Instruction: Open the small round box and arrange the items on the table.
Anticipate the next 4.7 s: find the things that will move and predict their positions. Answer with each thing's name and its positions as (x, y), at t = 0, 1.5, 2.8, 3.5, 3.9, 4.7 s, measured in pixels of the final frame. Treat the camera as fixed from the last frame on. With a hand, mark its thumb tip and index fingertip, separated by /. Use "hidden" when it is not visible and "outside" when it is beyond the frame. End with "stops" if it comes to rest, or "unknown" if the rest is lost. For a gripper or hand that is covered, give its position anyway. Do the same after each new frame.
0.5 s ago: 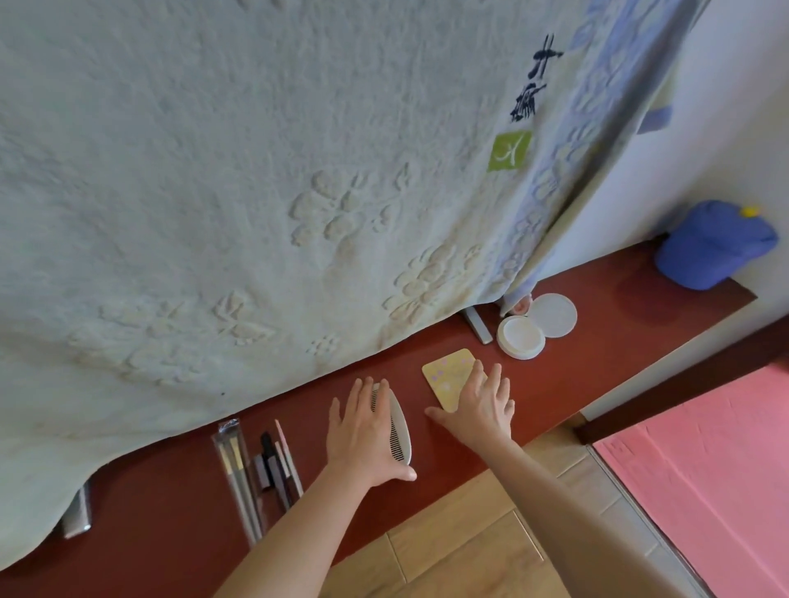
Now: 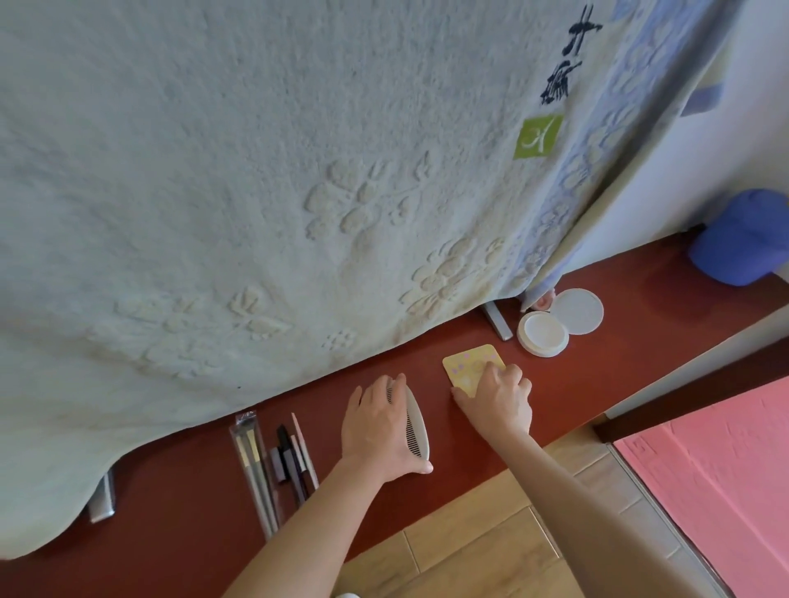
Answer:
white comb: (415, 427) (332, 439) stops
yellow hand mirror: (473, 372) (368, 410) (374, 417) stops
left hand: (436, 463)/(401, 364) (361, 477)/(316, 394) (369, 419)/(363, 372) (504, 344)/(505, 305) (556, 373)/(532, 325) (560, 360)/(534, 313)
right hand: (454, 386)/(491, 372) (349, 424)/(384, 389) (387, 402)/(423, 368) (606, 307)/(629, 289) (600, 289)/(613, 272) (585, 337)/(573, 278)

